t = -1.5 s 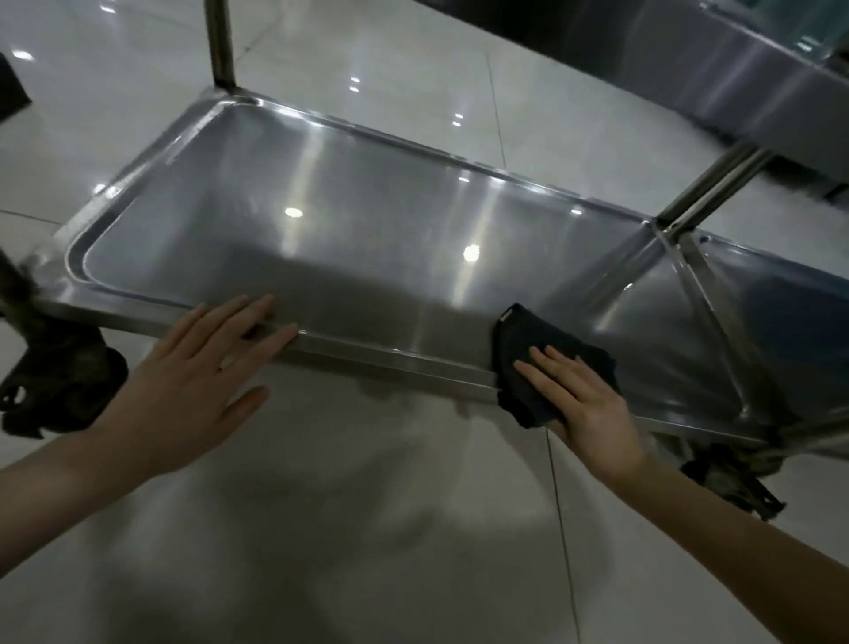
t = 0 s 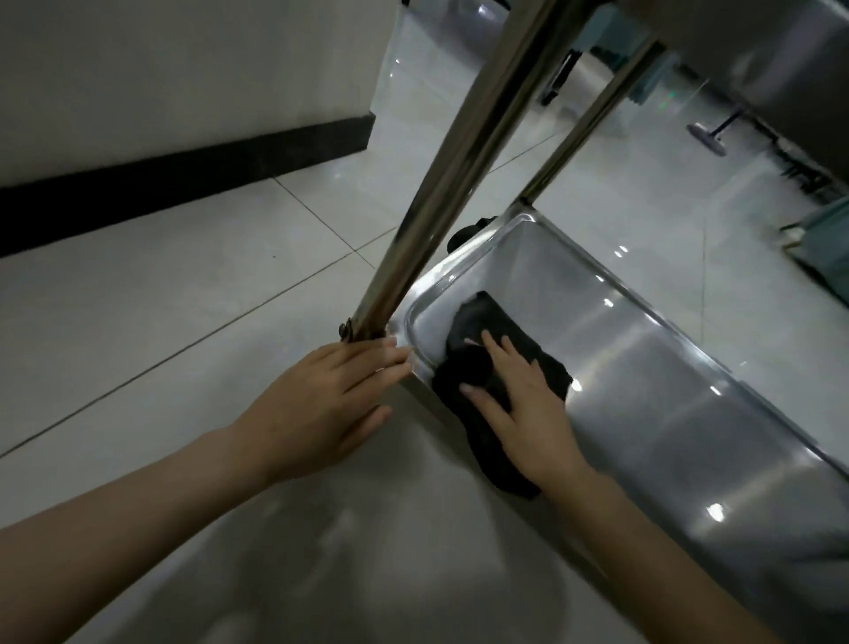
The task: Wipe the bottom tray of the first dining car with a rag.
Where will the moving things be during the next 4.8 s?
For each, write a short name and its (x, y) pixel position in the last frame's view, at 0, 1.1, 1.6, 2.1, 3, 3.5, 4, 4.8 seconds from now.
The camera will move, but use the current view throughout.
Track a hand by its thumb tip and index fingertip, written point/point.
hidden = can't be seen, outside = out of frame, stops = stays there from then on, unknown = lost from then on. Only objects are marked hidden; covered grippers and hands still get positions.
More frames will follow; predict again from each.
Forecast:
dark rag: (499, 385) (486, 271) (513, 416) (491, 394) outside outside hidden hidden
left hand: (388, 406)/(404, 369) (381, 405)/(392, 374) (370, 416)/(387, 397) (426, 424)/(438, 385) outside/(689, 620) outside unknown
right hand: (463, 381)/(465, 334) (440, 247)/(443, 239) (477, 462)/(475, 397) (452, 428)/(455, 369) outside outside unknown

